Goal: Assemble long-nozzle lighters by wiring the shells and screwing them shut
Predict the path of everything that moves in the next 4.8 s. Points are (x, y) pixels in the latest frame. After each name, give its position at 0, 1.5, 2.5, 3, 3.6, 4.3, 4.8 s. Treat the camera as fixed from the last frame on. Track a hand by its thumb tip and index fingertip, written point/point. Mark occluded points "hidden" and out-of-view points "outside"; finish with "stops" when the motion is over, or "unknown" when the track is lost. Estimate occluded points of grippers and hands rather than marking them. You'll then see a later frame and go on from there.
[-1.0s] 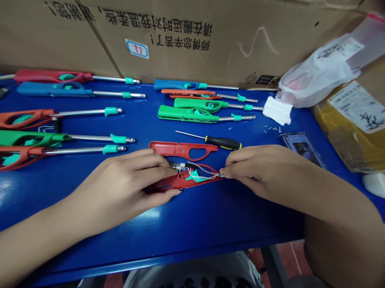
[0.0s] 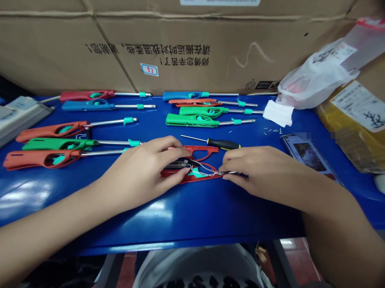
open red lighter shell with wiring: (189, 177) (196, 180) (196, 190) (197, 188) (197, 186) (196, 185) (192, 179)
teal plastic trigger: (197, 173) (197, 173) (203, 187) (205, 188) (206, 185) (211, 174) (211, 160)
metal nozzle tube with wires: (233, 173) hidden (255, 161) (255, 161) (255, 161) (255, 161) (235, 169)
left hand: (187, 169)/(191, 158) (190, 190)/(200, 187) (197, 204)/(197, 193) (196, 198)/(197, 194) (196, 198)/(197, 193) (194, 195)/(195, 190) (189, 180)/(188, 178)
right hand: (226, 174)/(223, 178) (213, 168)/(203, 169) (212, 184)/(207, 187) (217, 190)/(212, 187) (217, 189)/(216, 186) (218, 177)/(213, 175) (235, 170)/(228, 173)

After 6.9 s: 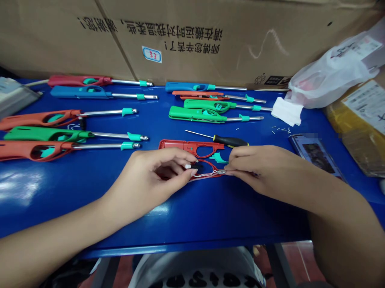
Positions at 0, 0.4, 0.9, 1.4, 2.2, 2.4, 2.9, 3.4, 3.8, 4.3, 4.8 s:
teal plastic trigger: (218, 158) (218, 158) (218, 158) (218, 158) (218, 158) (218, 158) (218, 158) (218, 158) (218, 158) (213, 170) (210, 170)
metal nozzle tube with wires: (224, 172) (225, 170) (225, 171) (225, 171) (225, 171) (225, 171) (226, 171) (238, 172) (238, 174) hidden hidden
left hand: (195, 172)/(196, 164) (189, 167)/(194, 163) (186, 166)/(193, 165) (187, 169)/(193, 170) (183, 177)/(194, 172) (183, 177)/(191, 172) (175, 185)/(188, 170) (184, 179)/(188, 178) (187, 183)/(197, 172) (195, 174)/(199, 172) (194, 173)/(200, 172)
right hand: (234, 170)/(235, 182) (239, 169)/(235, 180) (239, 168)/(233, 180) (239, 168)/(230, 178) (239, 168)/(228, 177) (238, 168)/(228, 177) (232, 169)/(229, 178) (229, 169)/(238, 177) (229, 157)/(230, 160) (229, 170)/(229, 178) (237, 171)/(225, 178)

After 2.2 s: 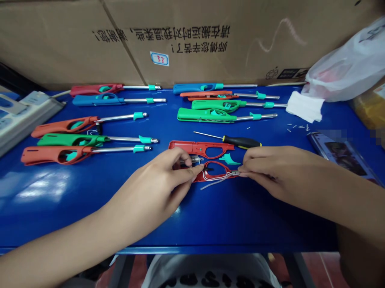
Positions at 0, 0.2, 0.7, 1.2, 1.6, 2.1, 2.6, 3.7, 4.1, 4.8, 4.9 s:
teal plastic trigger: (228, 159) (228, 159) (228, 159) (228, 159) (228, 159) (224, 172) (220, 172) (215, 173) stops
metal nozzle tube with wires: (236, 173) (236, 173) (237, 173) (250, 174) (251, 176) hidden hidden hidden hidden hidden hidden
left hand: (193, 179)/(204, 174) (193, 180)/(201, 174) (185, 187)/(198, 172) (194, 181)/(198, 179) (197, 185)/(207, 174) (205, 176)/(209, 174) (204, 175)/(210, 173) (202, 173)/(210, 174) (202, 175)/(211, 176) (205, 186)/(214, 173) (205, 186)/(213, 172)
right hand: (251, 170)/(239, 179) (250, 169)/(239, 179) (244, 171)/(240, 180) (240, 170)/(251, 179) (240, 159)/(241, 161) (241, 172)/(241, 180) (249, 172)/(237, 180) (242, 177)/(234, 185) (240, 181)/(235, 189) (230, 172)/(230, 174) (230, 171)/(232, 173)

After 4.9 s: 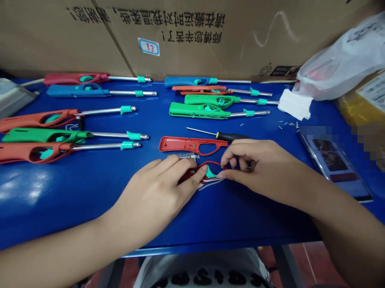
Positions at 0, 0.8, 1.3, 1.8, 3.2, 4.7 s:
open red lighter shell with wiring: (196, 174) (195, 176) (195, 179) (194, 172) (205, 174) (203, 171)
left hand: (198, 184)/(207, 170) (194, 186)/(212, 172) (191, 186)/(212, 171) (198, 183)/(210, 172) (203, 183)/(208, 179) (201, 177)/(200, 177)
right hand: (224, 168)/(226, 171) (222, 173)/(226, 168) (221, 174)/(226, 171) (235, 174)/(230, 174) (229, 175)/(219, 178) (223, 169)/(224, 177)

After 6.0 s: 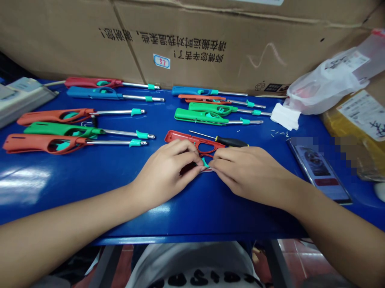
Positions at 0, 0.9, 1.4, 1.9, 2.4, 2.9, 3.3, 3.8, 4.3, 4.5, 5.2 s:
left hand: (201, 165)/(203, 168) (197, 176)/(199, 175) (200, 183)/(206, 168) (198, 185)/(202, 166) (200, 184)/(204, 165) (198, 186)/(205, 169) (199, 185)/(207, 169) (199, 185)/(207, 171) (200, 184)/(203, 168) stops
right hand: (220, 167)/(220, 175) (227, 152)/(221, 155) (230, 156)/(228, 161) (231, 160)/(225, 167) (231, 160)/(229, 169) (234, 160)/(235, 167) (231, 159)/(237, 167) (232, 162)/(239, 168) (234, 161)/(236, 169) (237, 160)/(237, 166) (219, 157)/(223, 164)

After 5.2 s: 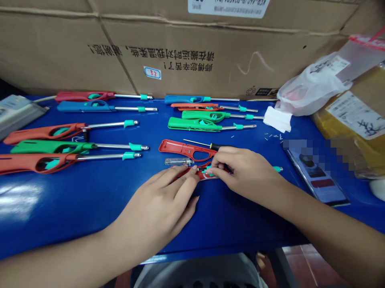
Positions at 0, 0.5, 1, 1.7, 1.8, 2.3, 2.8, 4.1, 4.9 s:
clear gas tank: (178, 162) (178, 162) (179, 163) (188, 169) (188, 169) (191, 172) (189, 169) (190, 174) (191, 176)
left hand: (194, 195)/(200, 176) (179, 165)/(179, 161) (179, 163)/(177, 160) (192, 171)/(193, 169) (194, 170)/(196, 167) (198, 172)/(204, 171) (197, 169)/(200, 168) (194, 164)/(179, 194) (195, 167)/(180, 195)
right hand: (215, 165)/(219, 173) (210, 180)/(211, 177) (214, 178)/(217, 183) (216, 176)/(215, 181) (215, 176)/(215, 181) (213, 173)/(210, 181) (215, 175)/(208, 176) (214, 174)/(209, 183) (211, 176)/(208, 186)

